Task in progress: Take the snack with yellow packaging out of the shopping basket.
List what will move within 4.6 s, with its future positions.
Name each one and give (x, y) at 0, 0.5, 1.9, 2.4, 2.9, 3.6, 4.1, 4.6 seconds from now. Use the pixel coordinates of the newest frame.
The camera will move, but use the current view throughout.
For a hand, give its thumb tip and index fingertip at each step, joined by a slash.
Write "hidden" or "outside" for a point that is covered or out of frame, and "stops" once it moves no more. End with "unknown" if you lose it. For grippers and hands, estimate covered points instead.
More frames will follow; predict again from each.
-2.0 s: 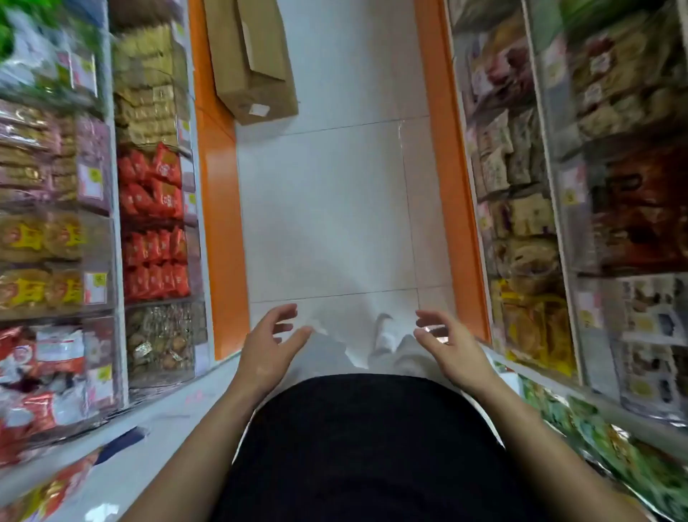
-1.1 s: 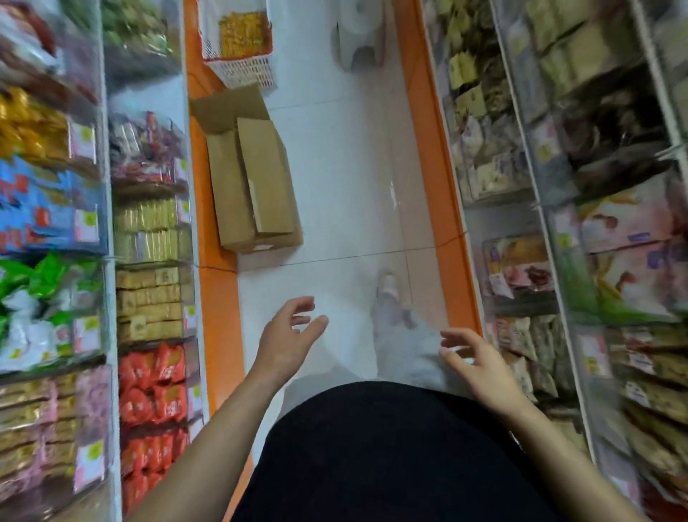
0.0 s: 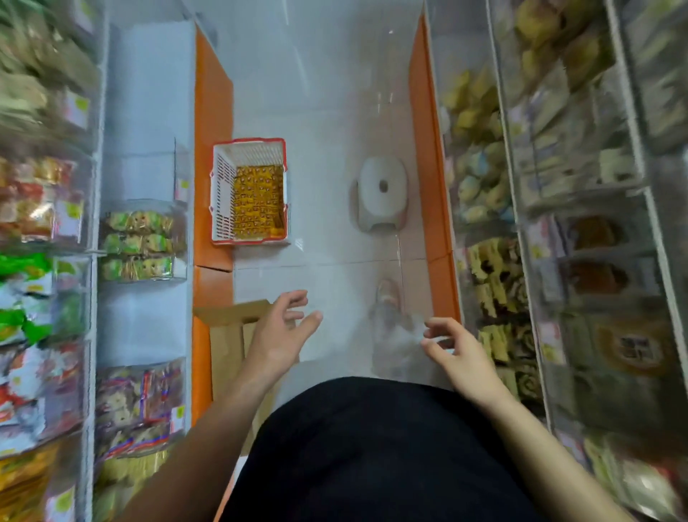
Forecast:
yellow snack packet: hidden hidden hidden hidden hidden (240, 216) (239, 199) (227, 186)
yellow snack packet: hidden hidden hidden hidden hidden (239, 225) (231, 212) (220, 204)
left hand: (317, 310)/(307, 293) (242, 177)/(234, 165) (241, 212)/(237, 223) (228, 220)/(230, 224) (239, 223)/(234, 230) (244, 222)/(230, 224) (230, 202)/(229, 214) (218, 187)/(218, 201)
right hand: (422, 340)/(423, 324) (329, 111)/(332, 106) (233, 185)/(229, 186) (244, 209)/(231, 213) (247, 219)/(232, 224) (247, 220)/(234, 220) (225, 201)/(226, 205) (220, 185)/(219, 192)

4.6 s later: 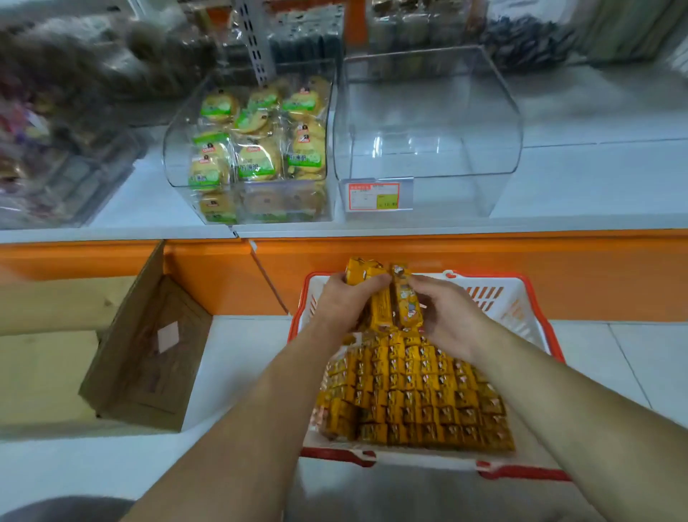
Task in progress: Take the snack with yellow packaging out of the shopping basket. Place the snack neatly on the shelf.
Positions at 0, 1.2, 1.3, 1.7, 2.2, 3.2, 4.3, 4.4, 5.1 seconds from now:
yellow snack packet: (406, 298) (367, 101) (365, 103) (360, 115) stops
yellow snack packet: (380, 300) (295, 145) (294, 147) (312, 149) (319, 148) (388, 106) (371, 113) stops
yellow snack packet: hidden hidden hidden hidden hidden (325, 123) (309, 125) (320, 127) (390, 112)
yellow snack packet: (357, 282) (261, 118) (260, 120) (279, 123) (283, 123) (303, 123) (294, 131) (304, 130) (325, 132)
left hand: (394, 275)/(372, 279) (309, 119)/(275, 105) (305, 117)/(275, 109) (323, 125)/(291, 111) (329, 121)/(295, 109) (327, 124)/(325, 120) (315, 133)/(303, 115) (328, 134)/(316, 115) (354, 123)/(346, 128)
right hand: (406, 282)/(393, 282) (365, 109)/(372, 98) (368, 107)/(371, 102) (364, 106)/(356, 95) (350, 89)/(339, 69) (396, 107)/(384, 81) (372, 92)/(378, 81) (366, 89)/(361, 83) (399, 108)/(402, 106)

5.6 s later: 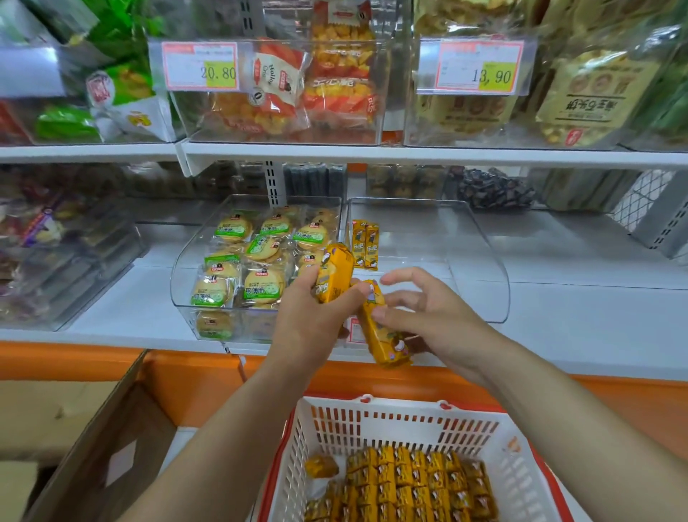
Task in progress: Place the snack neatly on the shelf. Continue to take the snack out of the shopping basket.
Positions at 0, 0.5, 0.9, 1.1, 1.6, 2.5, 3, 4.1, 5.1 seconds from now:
yellow snack packet: (383, 325) (392, 251) (387, 244) stops
yellow snack packet: (335, 276) (323, 269) (325, 276) (326, 278) (361, 288) (409, 252) (399, 246) stops
left hand: (364, 281)/(357, 286) (334, 277)/(315, 252) (333, 282)/(317, 255) (335, 283)/(319, 256) (368, 298)/(355, 270) (360, 270)/(339, 239) (368, 305)/(333, 260) (359, 427)/(348, 403) (366, 505)/(336, 461)
right hand: (370, 311)/(376, 283) (396, 246)/(395, 230) (390, 236)/(390, 226) (381, 237)/(396, 217) (375, 272)/(365, 258) (414, 242)/(416, 224) (404, 237)/(403, 225) (391, 429)/(394, 419) (363, 485)/(361, 444)

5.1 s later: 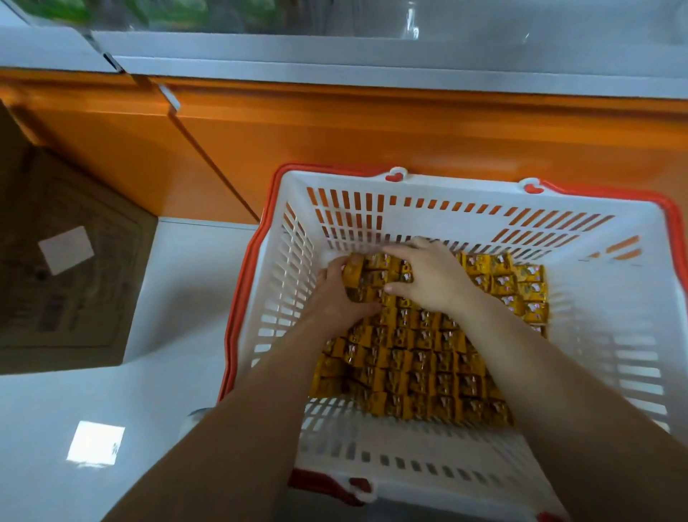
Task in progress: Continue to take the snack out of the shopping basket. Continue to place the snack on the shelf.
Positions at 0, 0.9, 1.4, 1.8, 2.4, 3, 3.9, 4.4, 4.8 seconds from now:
yellow snack packet: hidden hidden (397, 264) (389, 268) (454, 235) outside hidden hidden hidden
yellow snack packet: hidden hidden (363, 264) (361, 263) (393, 240) hidden hidden hidden hidden
left hand: (383, 304)/(348, 258) (369, 269)/(351, 238) (366, 286)/(351, 245) (373, 279)/(350, 247) (429, 218)/(393, 216) unknown
right hand: (380, 285)/(381, 242) (381, 286)/(377, 248) (381, 275)/(384, 246) (384, 288)/(381, 242) (441, 200)/(432, 184) unknown

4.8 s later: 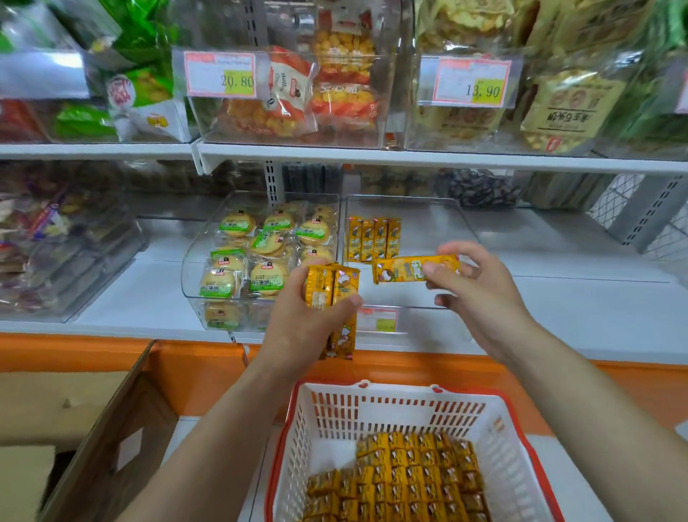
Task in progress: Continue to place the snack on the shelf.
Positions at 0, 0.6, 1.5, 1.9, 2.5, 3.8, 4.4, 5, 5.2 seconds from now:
yellow snack packet: (416, 268) (412, 239) (406, 243) stops
yellow snack packet: (343, 312) (325, 284) (380, 308) (417, 300) (432, 231) (419, 242) stops
yellow snack packet: hidden hidden hidden (367, 308) (347, 282) (384, 295) (447, 306) (404, 316) (405, 318)
yellow snack packet: (318, 298) (302, 274) (353, 300) (347, 307) (321, 280) (359, 292) (394, 337) (368, 314) (370, 315)
left hand: (357, 295)/(336, 260) (336, 268)/(312, 236) (389, 284)/(380, 277) (379, 301)/(374, 293) (345, 271)/(344, 262) (387, 286)/(386, 279) (419, 318)/(422, 300) (397, 295)/(390, 284) (401, 298)/(393, 283)
right hand: (421, 268)/(433, 249) (417, 231)/(410, 220) (373, 330)/(381, 276) (426, 312)/(422, 291) (432, 223)/(434, 208) (404, 274)/(397, 258) (466, 286)/(460, 286) (420, 336)/(423, 329) (425, 312)/(425, 291)

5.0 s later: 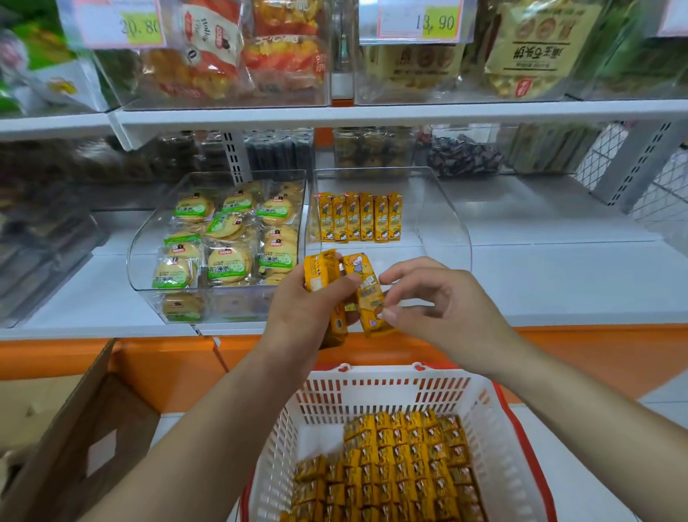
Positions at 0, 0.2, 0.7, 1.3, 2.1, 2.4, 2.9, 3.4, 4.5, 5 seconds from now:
yellow snack packet: (369, 294) (372, 296) (406, 257) (409, 211) (412, 210) (412, 210) (412, 210) (412, 210) hidden hidden
yellow snack packet: (327, 295) (329, 295) (345, 269) (332, 248) (371, 268) (392, 265) (391, 286) (413, 264) (418, 193) (411, 207)
left hand: (358, 271)/(351, 260) (362, 274)/(353, 259) (372, 265)/(365, 263) (347, 251)/(341, 233) (389, 275)/(380, 251) (397, 280)/(381, 260) (380, 269)/(365, 249) (404, 243)/(396, 231) (402, 206)/(399, 192) (398, 203)/(395, 192)
right hand: (381, 315)/(383, 306) (389, 287)/(387, 265) (416, 246)/(422, 227) (408, 203)/(406, 191) (379, 245)/(375, 240) (403, 255)/(391, 233) (400, 276)/(404, 279) (410, 258)/(412, 220) (421, 194)/(413, 175) (416, 196)/(412, 188)

